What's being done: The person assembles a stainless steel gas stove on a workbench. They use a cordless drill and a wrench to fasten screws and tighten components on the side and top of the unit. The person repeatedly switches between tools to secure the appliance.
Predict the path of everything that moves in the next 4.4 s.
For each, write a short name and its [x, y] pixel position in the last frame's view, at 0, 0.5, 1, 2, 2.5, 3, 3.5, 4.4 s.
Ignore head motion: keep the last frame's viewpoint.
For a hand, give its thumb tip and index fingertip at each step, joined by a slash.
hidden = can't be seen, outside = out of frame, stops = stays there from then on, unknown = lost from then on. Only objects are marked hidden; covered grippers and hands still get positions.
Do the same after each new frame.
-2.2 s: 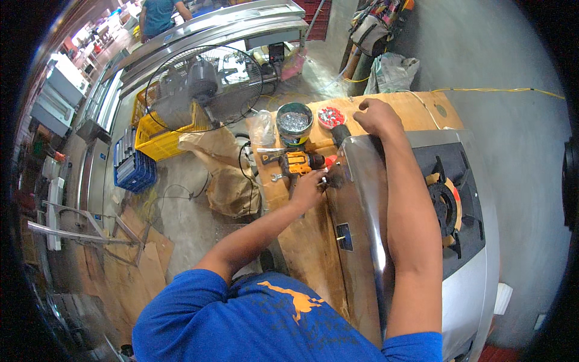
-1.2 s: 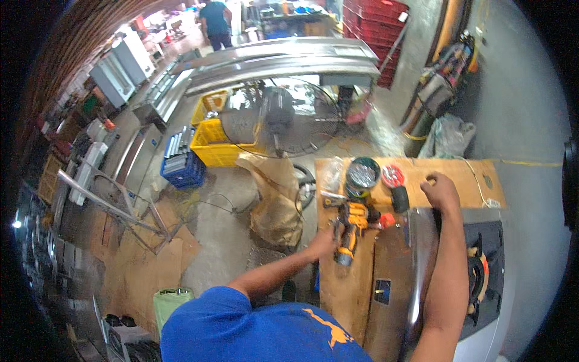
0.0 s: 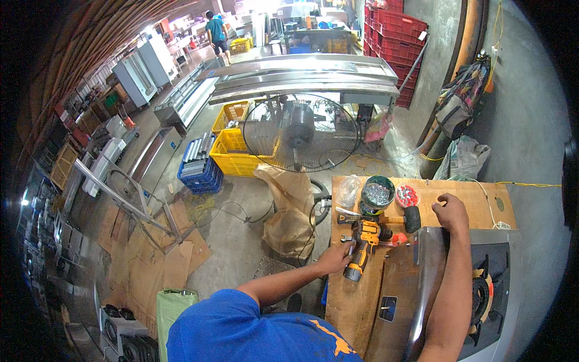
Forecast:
right hand: [435, 205]/[441, 199] [434, 205]/[442, 199] [434, 206]/[441, 199] [432, 199]/[437, 194] [434, 199]/[438, 193] [432, 207]/[439, 199] [433, 209]/[441, 203] [420, 209]/[426, 206]

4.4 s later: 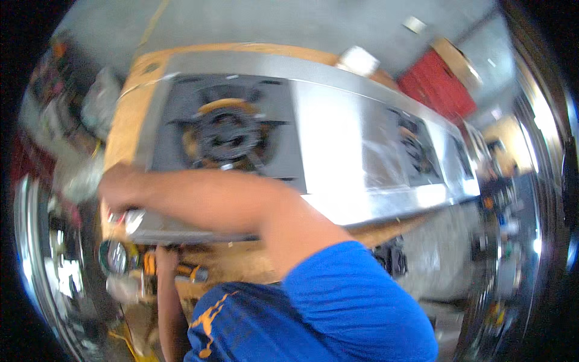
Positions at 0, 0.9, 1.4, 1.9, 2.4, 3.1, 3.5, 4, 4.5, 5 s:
silver combination wrench: [182, 280] [182, 280] [182, 280] [182, 280] [183, 276] [156, 263] [154, 244] [157, 240] [160, 242] [195, 243]
left hand: [178, 242]/[175, 233] [170, 238]/[171, 239] [185, 246]/[179, 242] [151, 239]/[148, 235] [186, 272]/[184, 278] [165, 259]/[160, 256] [159, 236]/[156, 238] [161, 233]/[158, 234] [172, 243]/[165, 237] [207, 251]/[201, 239]
right hand: [122, 210]/[120, 199] [118, 203]/[113, 194] [123, 206]/[118, 195] [119, 198]/[115, 182] [120, 197]/[115, 181] [121, 195]/[117, 180] [120, 199]/[115, 183] [119, 203]/[114, 186] [119, 203]/[115, 187] unknown

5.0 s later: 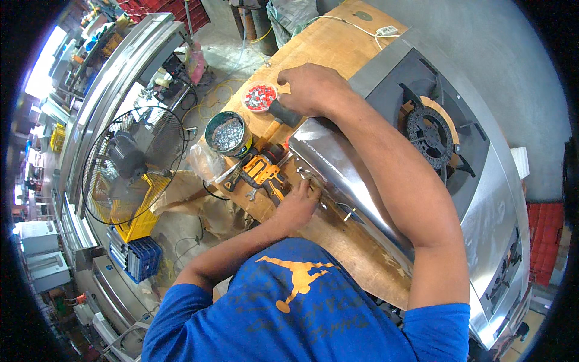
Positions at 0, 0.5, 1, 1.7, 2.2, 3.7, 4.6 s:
silver combination wrench: [311, 188] [269, 160] [282, 154] [276, 163] [279, 154] [293, 171] [292, 169]
left hand: [309, 201]/[313, 188] [278, 160]/[279, 156] [283, 153]/[284, 152] [287, 166]/[290, 167] [284, 155]/[287, 156] [296, 177]/[296, 173] [300, 171]/[300, 177]

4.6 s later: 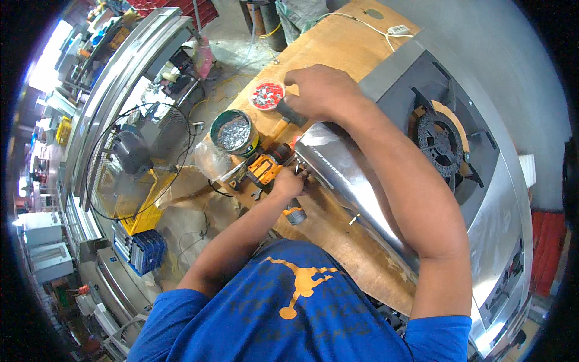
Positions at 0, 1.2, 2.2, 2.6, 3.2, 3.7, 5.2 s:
silver combination wrench: [298, 169] [283, 145] [280, 166] [285, 171] [292, 179] [298, 186] [281, 154]
left hand: [306, 171]/[306, 177] [278, 133]/[281, 131] [284, 152]/[287, 149] [292, 147]/[298, 148] [300, 150]/[307, 152] [300, 170]/[303, 165] [282, 143]/[276, 139]
right hand: [291, 101]/[293, 84] [296, 95]/[300, 77] [282, 84]/[283, 74] [286, 76]/[286, 65] [288, 79]/[289, 70] [295, 94]/[299, 75] [299, 94]/[299, 77]

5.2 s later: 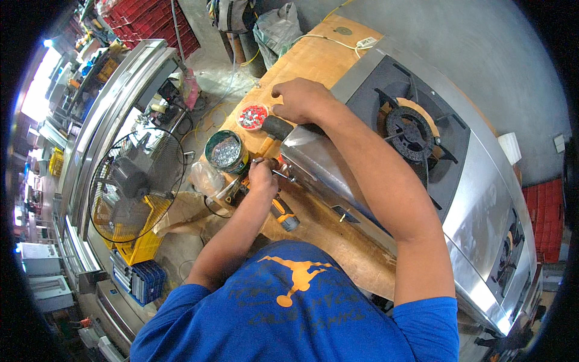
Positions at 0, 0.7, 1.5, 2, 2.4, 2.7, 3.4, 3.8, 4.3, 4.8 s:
silver combination wrench: [271, 169] [280, 180] [280, 176] [294, 190] [298, 200] [271, 170] [275, 173] [272, 171] [274, 196] [274, 166]
left hand: [270, 159]/[264, 156] [287, 182]/[284, 179] [286, 178]/[282, 175] [293, 192]/[293, 183] [304, 203]/[303, 194] [278, 174]/[276, 171] [281, 173]/[278, 174] [282, 176]/[279, 172] [284, 195]/[282, 189] [285, 170]/[281, 169]

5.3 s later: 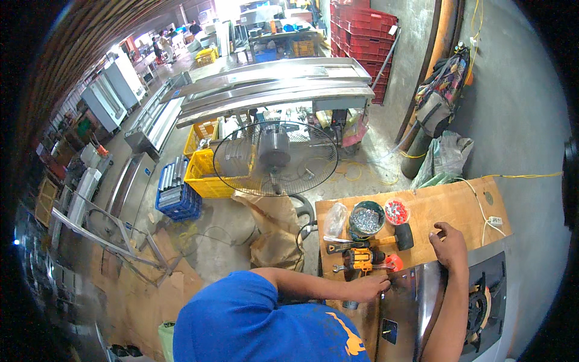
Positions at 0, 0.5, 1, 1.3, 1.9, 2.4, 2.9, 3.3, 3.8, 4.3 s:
silver combination wrench: [384, 290] [384, 259] [386, 280] [387, 283] [384, 261] [389, 278] [383, 293] [381, 289] [379, 265] [380, 265]
left hand: [375, 295]/[383, 286] [388, 269]/[388, 260] [380, 287]/[386, 276] [377, 295]/[384, 287] [386, 268]/[382, 264] [378, 287]/[386, 277] [374, 297]/[381, 289] [376, 295]/[383, 288] [380, 272]/[380, 269] [382, 271]/[381, 270]

